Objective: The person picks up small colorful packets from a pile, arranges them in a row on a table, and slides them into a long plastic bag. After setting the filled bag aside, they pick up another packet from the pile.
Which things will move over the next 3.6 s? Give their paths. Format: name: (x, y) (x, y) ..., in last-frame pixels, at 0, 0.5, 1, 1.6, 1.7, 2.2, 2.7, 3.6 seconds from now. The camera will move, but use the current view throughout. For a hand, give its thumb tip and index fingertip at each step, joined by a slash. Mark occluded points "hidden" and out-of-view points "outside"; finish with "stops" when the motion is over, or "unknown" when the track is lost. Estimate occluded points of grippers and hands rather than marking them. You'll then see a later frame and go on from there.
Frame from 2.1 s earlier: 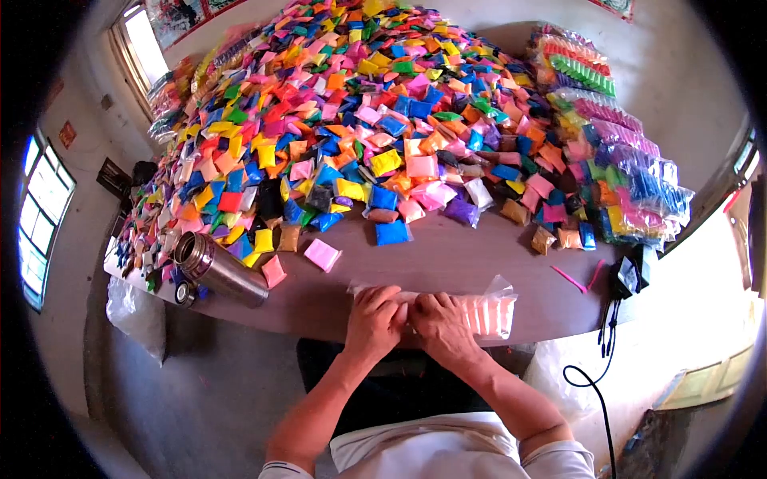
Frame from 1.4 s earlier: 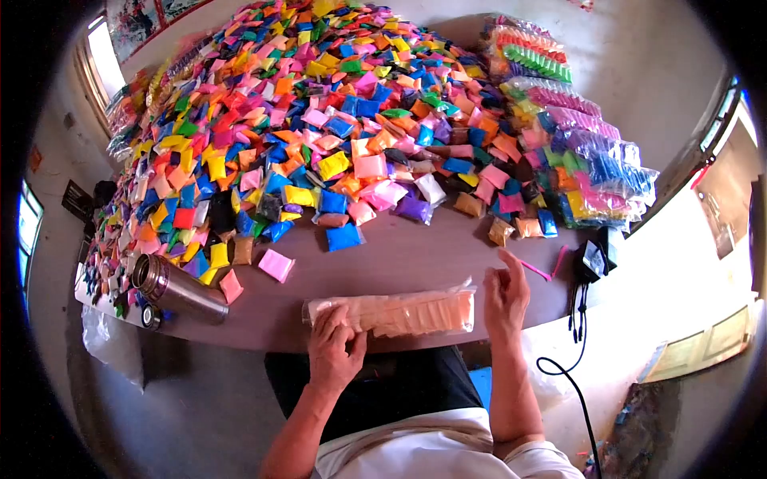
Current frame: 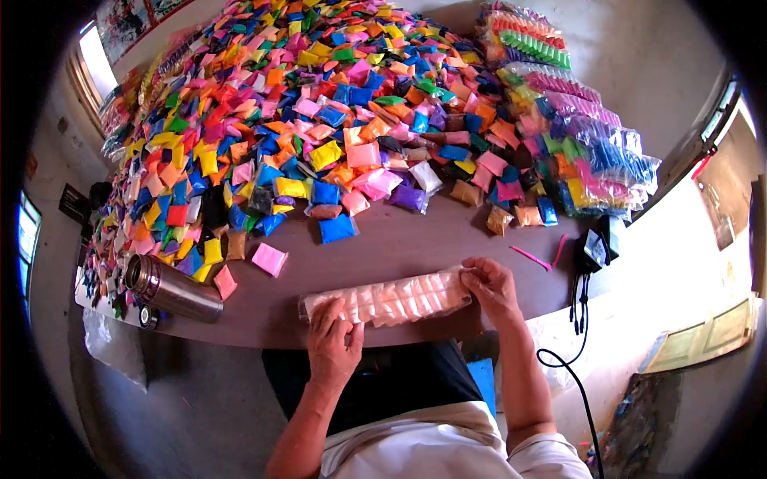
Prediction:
long plastic bag of peach packets: (386, 299) (387, 300) (385, 299) (386, 300) (386, 299) (394, 288) (402, 285) (505, 75)
left hand: (358, 323)/(348, 326) (359, 323)/(349, 323) (358, 323)/(349, 325) (359, 323)/(349, 322) (357, 324)/(347, 323) (281, 305)/(279, 304) (292, 290)/(283, 301) (293, 296)/(287, 305)
right hand: (466, 273)/(463, 265) (467, 275)/(473, 260) (403, 316)/(403, 289) (395, 319)/(389, 300) (395, 319)/(387, 302) (405, 301)/(394, 286) (406, 294)/(403, 285) (518, 71)/(514, 77)

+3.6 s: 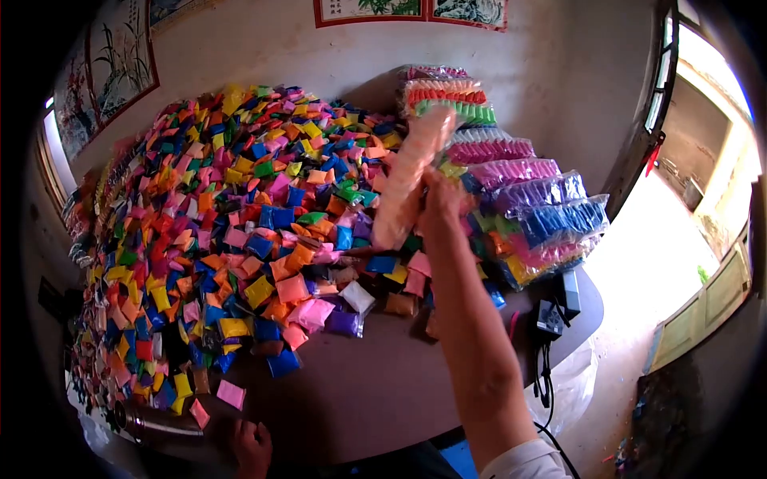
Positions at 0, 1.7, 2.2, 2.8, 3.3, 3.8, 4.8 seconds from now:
long plastic bag of peach packets: (411, 177) hidden hidden (459, 128) stops
small tan-brown packet: (433, 325) (433, 325) (433, 325) (433, 325) (433, 325) (433, 325) (374, 363)

